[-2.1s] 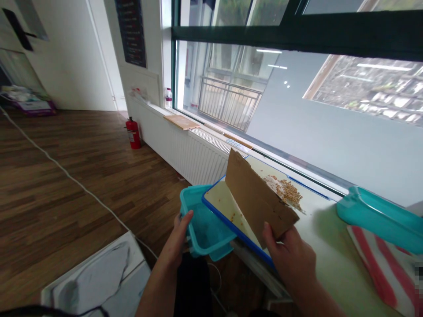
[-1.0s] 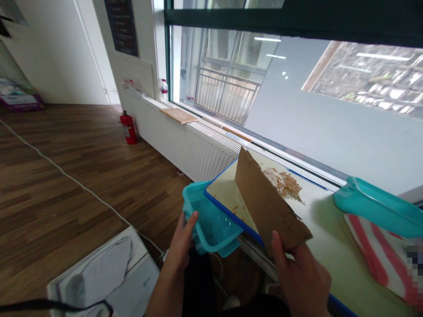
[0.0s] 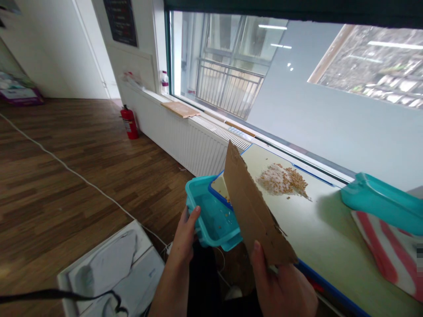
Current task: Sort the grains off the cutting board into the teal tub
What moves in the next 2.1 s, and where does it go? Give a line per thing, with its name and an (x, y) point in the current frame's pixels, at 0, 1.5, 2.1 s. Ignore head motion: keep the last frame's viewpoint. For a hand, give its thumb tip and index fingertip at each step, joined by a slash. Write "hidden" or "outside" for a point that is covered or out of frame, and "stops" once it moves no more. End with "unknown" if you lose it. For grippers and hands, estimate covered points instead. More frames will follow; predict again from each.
left hand: (198, 204)/(197, 201) (198, 205)/(191, 200) (197, 205)/(188, 201)

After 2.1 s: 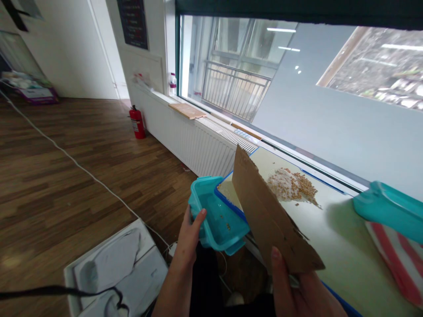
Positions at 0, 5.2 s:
brown cardboard piece: (268, 213) (273, 240)
left hand: (203, 207)/(193, 202) (194, 213)/(190, 207)
right hand: (276, 255)/(275, 253) (307, 313)/(296, 274)

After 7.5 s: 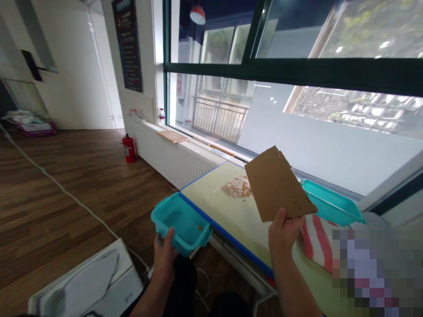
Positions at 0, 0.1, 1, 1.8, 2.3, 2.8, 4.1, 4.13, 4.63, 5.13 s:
teal plastic tub: (181, 224) (181, 224) (184, 223) (185, 228) (185, 230) (188, 230) (181, 224) (181, 224) (181, 220) (181, 203)
brown cardboard piece: (276, 186) (275, 185) (292, 197) (257, 181) (247, 186) (245, 186) (240, 188) stops
pile of mixed grains: (238, 188) (238, 188) (238, 188) (238, 188) (238, 188) (227, 190) (225, 191) (224, 191) stops
right hand: (282, 206)/(293, 204) (281, 206)/(293, 204) (293, 215)/(308, 211) (259, 202)/(258, 205) (251, 202)/(251, 206) (249, 202)/(249, 205) (245, 206)/(246, 212) stops

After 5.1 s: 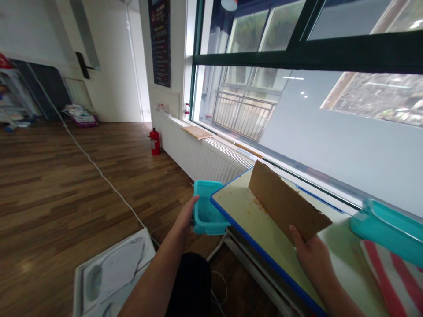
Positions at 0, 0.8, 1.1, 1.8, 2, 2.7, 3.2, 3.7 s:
teal plastic tub: (210, 209) (210, 204) (210, 202) (209, 198) (207, 202) (210, 207) stops
brown cardboard piece: (284, 203) (261, 166) (262, 171) (252, 186) (243, 187) (288, 227) (292, 212) (283, 201)
pile of mixed grains: (260, 205) (270, 201) (270, 201) (283, 196) (273, 193) (259, 193) (259, 193) (260, 201)
left hand: (199, 195)/(202, 198) (202, 189)/(207, 193) (203, 185)/(208, 189) (204, 182)/(210, 187) (204, 184)/(209, 189) (202, 192)/(208, 195) stops
right hand: (290, 226)/(292, 235) (271, 181)/(273, 186) (269, 186)/(272, 193) (260, 203)/(260, 208) (253, 206)/(254, 213) (288, 263)/(287, 282) (296, 243)/(291, 253) (287, 226)/(286, 236)

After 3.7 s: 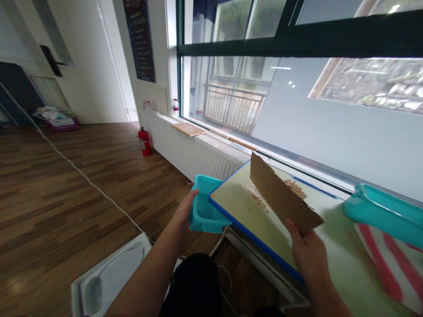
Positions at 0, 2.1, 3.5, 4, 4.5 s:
teal plastic tub: (208, 205) (210, 210) (210, 218) (212, 223) (213, 221)
brown cardboard piece: (281, 195) (257, 172) (240, 180) (244, 182) (286, 189)
pile of mixed grains: (262, 201) (292, 194) (269, 195) (268, 196) (237, 202)
left hand: (198, 190)/(204, 192) (198, 195)/(203, 196) (196, 199)/(205, 203) (195, 204)/(205, 209) (198, 203)/(205, 207)
right hand: (287, 220)/(286, 228) (263, 193)/(263, 195) (253, 184)/(252, 179) (255, 185)/(254, 180) (287, 215)/(293, 234)

